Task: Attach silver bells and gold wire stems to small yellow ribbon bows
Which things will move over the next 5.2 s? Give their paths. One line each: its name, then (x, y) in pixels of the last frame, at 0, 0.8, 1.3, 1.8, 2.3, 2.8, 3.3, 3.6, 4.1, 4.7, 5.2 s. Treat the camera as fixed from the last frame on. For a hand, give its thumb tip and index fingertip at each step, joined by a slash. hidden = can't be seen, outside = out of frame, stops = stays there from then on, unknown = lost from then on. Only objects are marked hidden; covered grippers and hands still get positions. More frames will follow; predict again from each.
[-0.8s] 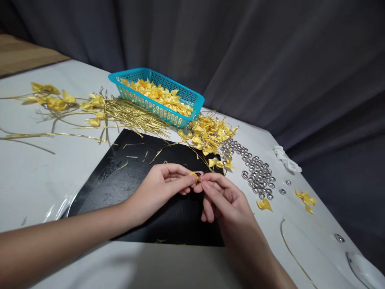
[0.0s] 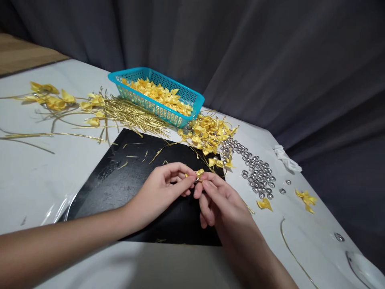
yellow ribbon bow with silver bell: (197, 175) (190, 179) (198, 184) (202, 188) (197, 174) (201, 178) (194, 173) (195, 173) (196, 176) (194, 186) (198, 182)
gold wire stem: (201, 181) (205, 182) (207, 182) (208, 183) (201, 179) (211, 180) (206, 178) (212, 178) (200, 182) (199, 192) (199, 193)
left hand: (200, 177)/(198, 180) (202, 181)/(200, 187) (204, 191)/(204, 191) (204, 187)/(204, 188) (198, 176)/(194, 182) (203, 181)/(198, 186) (195, 170)/(192, 179) (196, 171)/(193, 178) (198, 175)/(194, 181) (205, 184)/(199, 189) (201, 182)/(199, 189)
right hand: (201, 179)/(199, 184) (197, 184)/(198, 185) (212, 177)/(210, 182) (211, 177)/(207, 178) (204, 181)/(200, 185) (200, 185)/(216, 195) (204, 178)/(208, 183) (193, 185)/(185, 196) (197, 185)/(198, 189) (203, 185)/(196, 185) (197, 188)/(201, 186)

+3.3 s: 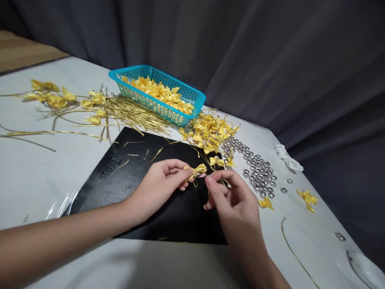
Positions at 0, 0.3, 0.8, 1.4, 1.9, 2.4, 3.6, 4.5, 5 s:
yellow ribbon bow with silver bell: (196, 171) (197, 171) (198, 174) (195, 184) (199, 180) (199, 180) (198, 182) (201, 172) (200, 170)
gold wire stem: (208, 176) (214, 176) (202, 180) (201, 190) (200, 191) (200, 192) hidden (199, 182) (200, 183)
left hand: (197, 168)/(194, 177) (198, 169)/(194, 176) (199, 173)/(196, 179) (207, 182)/(201, 187) (203, 180)/(200, 187) (204, 179)/(200, 185) (204, 183)/(203, 184) (203, 178)/(200, 179) (203, 177)/(199, 177)
right hand: (206, 176)/(209, 181) (195, 183)/(187, 194) (199, 183)/(199, 187) (205, 183)/(198, 183) (198, 186)/(203, 184) (205, 187)/(198, 183) (208, 183)/(198, 183) (204, 187)/(197, 188) (207, 186)/(197, 187)

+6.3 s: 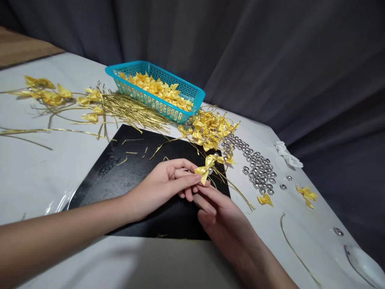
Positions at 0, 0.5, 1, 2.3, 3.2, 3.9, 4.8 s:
yellow ribbon bow with silver bell: (205, 169) (202, 168) (198, 165) (194, 172) stops
gold wire stem: (208, 181) (205, 176) (192, 178) (197, 182) (198, 178) stops
left hand: (207, 177)/(203, 179) (199, 166)/(196, 173) (199, 166)/(198, 170) (198, 175)/(196, 169) (199, 172)/(193, 174) (194, 175)/(195, 170) (194, 176)/(194, 174)
right hand: (196, 182)/(198, 185) (200, 178)/(196, 184) (185, 185)/(187, 188) (202, 181)/(198, 177) (205, 178)/(205, 177) (203, 179)/(203, 179) (205, 179)/(201, 179)

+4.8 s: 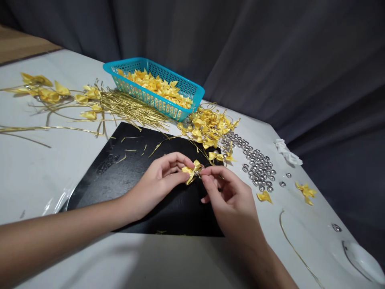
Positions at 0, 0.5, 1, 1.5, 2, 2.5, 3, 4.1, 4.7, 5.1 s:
yellow ribbon bow with silver bell: (192, 171) (193, 172) (193, 172) (194, 173) (196, 175) (194, 182) (191, 176) (196, 188) (201, 183) (200, 185)
gold wire stem: (197, 175) (197, 176) (199, 175) (200, 175) (199, 174) (198, 173) (197, 172) hidden (210, 180) (216, 175)
left hand: (193, 173)/(193, 171) (194, 173)/(193, 170) (195, 173)/(194, 171) (197, 175)/(194, 171) (202, 175)/(203, 175) (202, 172)/(201, 180) (198, 168)/(198, 175) (205, 180)/(203, 188) (203, 181)/(200, 191) (203, 180)/(200, 188)
right hand: (204, 176)/(200, 176) (205, 176)/(200, 177) (204, 177)/(199, 178) (207, 178)/(201, 177) (204, 179)/(201, 176) (202, 179)/(201, 176) (201, 182)/(194, 184) (204, 175)/(203, 178) (220, 168)/(220, 170) (229, 160)/(230, 161)

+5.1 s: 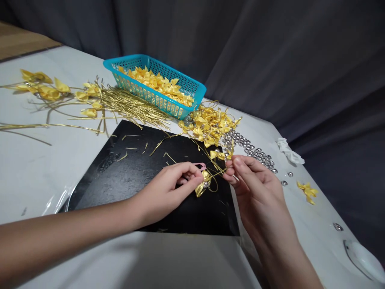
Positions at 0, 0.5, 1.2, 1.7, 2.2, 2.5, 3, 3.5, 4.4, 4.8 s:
yellow ribbon bow with silver bell: (203, 183) (200, 184) (196, 184) (199, 181) (196, 171) (196, 172) (195, 173) (196, 173) (197, 183) (196, 176)
gold wire stem: (219, 173) (218, 172) (216, 177) (214, 174) (206, 175) (203, 178) (199, 179) (199, 179) (206, 170) (196, 185)
left hand: (206, 178)/(203, 187) (201, 177)/(209, 182) (206, 186)/(206, 192) (201, 182)/(204, 182) (196, 171)/(196, 169) (198, 173)/(196, 170) (198, 175)/(195, 174) (197, 173)/(198, 173) (206, 175)/(204, 180) (202, 169)/(200, 176)
right hand: (233, 158)/(233, 159) (231, 158)/(227, 162) (227, 160)/(226, 163) (225, 161)/(224, 159) (211, 172)/(210, 169) (211, 174)/(205, 176) (208, 177)/(201, 180) (208, 173)/(205, 175) (211, 173)/(205, 168) (208, 174)/(202, 178)

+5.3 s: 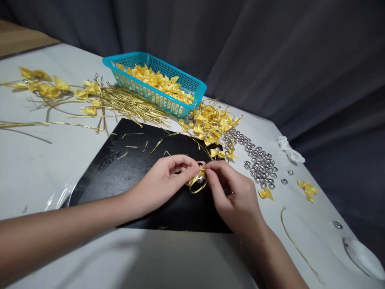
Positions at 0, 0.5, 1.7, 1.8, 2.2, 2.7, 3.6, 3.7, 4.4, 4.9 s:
yellow ribbon bow with silver bell: (198, 174) (201, 184) (199, 176) (201, 175) (200, 170) (199, 170) (200, 172) (200, 173) (199, 173) (193, 164)
gold wire stem: (200, 188) (205, 190) (204, 178) (209, 174) (209, 171) (208, 166) (209, 169) (209, 170) (217, 169) (198, 174)
left hand: (203, 168)/(202, 174) (208, 176)/(207, 182) (202, 176)/(192, 175) (203, 177)/(191, 177) (200, 172)/(186, 174) (201, 172)/(180, 173) (203, 174)/(183, 176) (202, 174)/(182, 176) (201, 175)/(182, 176) (195, 165)/(184, 166)
right hand: (209, 173)/(203, 174) (210, 169)/(206, 172) (207, 170)/(205, 178) (212, 168)/(210, 172) (200, 181)/(197, 188) (215, 168)/(212, 168) (213, 163)/(215, 170) (213, 163)/(214, 170) (231, 156)/(231, 163) (203, 170)/(202, 172)

